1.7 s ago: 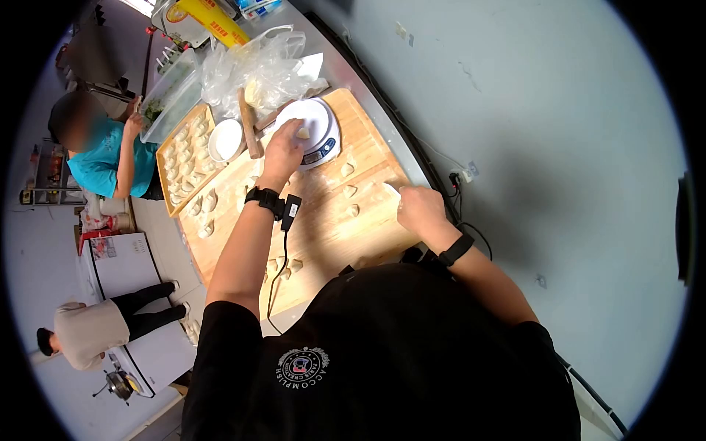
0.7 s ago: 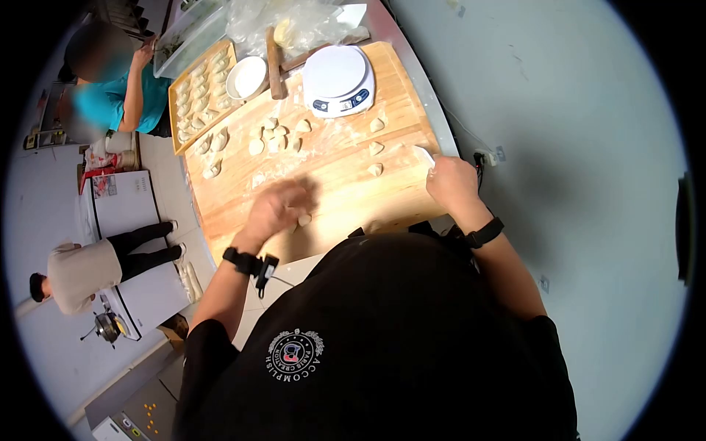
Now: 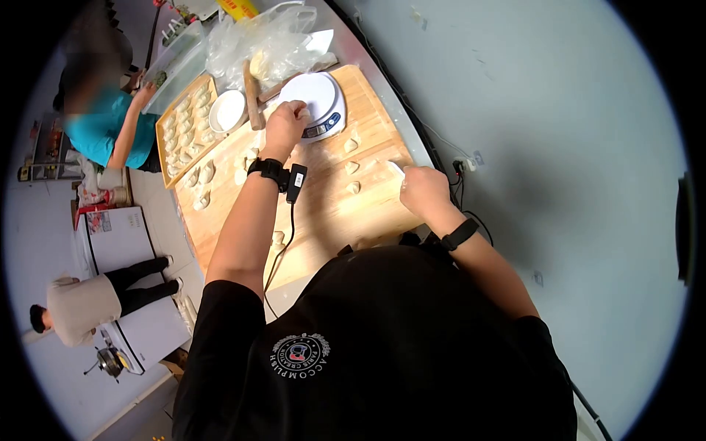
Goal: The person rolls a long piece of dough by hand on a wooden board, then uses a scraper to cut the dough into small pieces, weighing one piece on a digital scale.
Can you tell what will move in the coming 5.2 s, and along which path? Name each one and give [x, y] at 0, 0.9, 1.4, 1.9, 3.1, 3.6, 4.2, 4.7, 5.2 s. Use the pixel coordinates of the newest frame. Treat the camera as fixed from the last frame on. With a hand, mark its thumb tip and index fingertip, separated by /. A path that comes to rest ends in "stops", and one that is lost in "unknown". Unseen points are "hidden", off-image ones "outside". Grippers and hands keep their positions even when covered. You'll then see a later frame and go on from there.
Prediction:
small dough piece: [303, 115] [305, 154] [305, 154] [305, 154] [277, 159] stops
small dough piece: hidden hidden hidden [280, 236] [314, 91] [314, 84] [260, 186] [244, 197] [244, 197]
small dough piece: hidden hidden hidden hidden hidden hidden [267, 242] [275, 251] [298, 120]
left hand: [308, 118]/[303, 107] [298, 124]/[302, 102] [285, 157]/[288, 153] [280, 240]/[280, 227] [277, 160]/[271, 150] [307, 100]/[314, 83] [260, 190]/[257, 180] [272, 256]/[277, 245] [300, 127]/[292, 118]

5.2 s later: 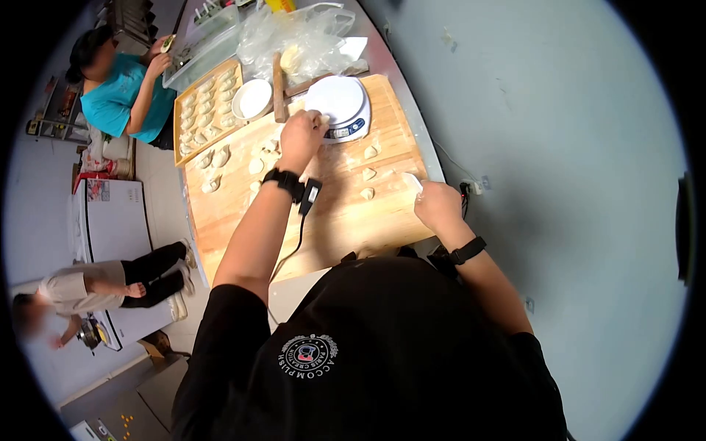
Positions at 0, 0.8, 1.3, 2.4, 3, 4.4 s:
small dough piece: [324, 119] [328, 110] [325, 119] hidden [272, 175] [272, 175]
small dough piece: hidden hidden hidden [303, 159] [292, 175] [292, 175]
left hand: [325, 126]/[318, 116] [316, 121]/[316, 99] [322, 125]/[327, 114] [305, 160]/[301, 152] [300, 205]/[296, 203] [278, 216]/[275, 201]

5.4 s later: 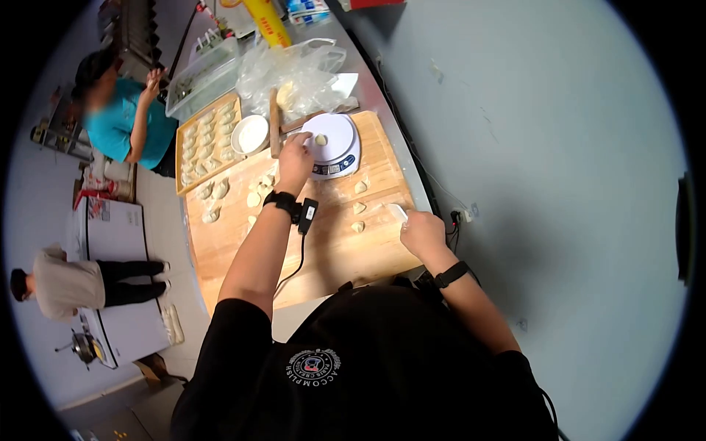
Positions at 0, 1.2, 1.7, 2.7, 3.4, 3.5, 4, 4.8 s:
small dough piece: [320, 140] [320, 153] [250, 230] hidden hidden hidden [266, 213] [266, 213]
small dough piece: hidden hidden hidden [319, 141] [323, 145] [322, 145] [320, 203] [294, 212]
small dough piece: hidden hidden hidden hidden hidden hidden [249, 273] [259, 257]
left hand: [307, 149]/[310, 135] [319, 156]/[321, 150] [258, 239]/[251, 227] [320, 147]/[321, 135] [312, 153]/[313, 133] [315, 150]/[317, 132] [325, 208]/[326, 201] [262, 258]/[262, 249]

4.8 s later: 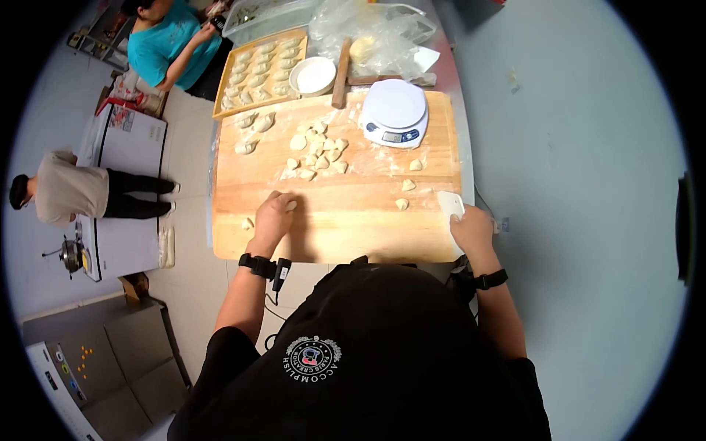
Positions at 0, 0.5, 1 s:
small dough piece: [290, 205] [396, 107] [393, 95]
left hand: [292, 206]/[294, 196] [394, 109]/[397, 105] [358, 121]/[364, 108]

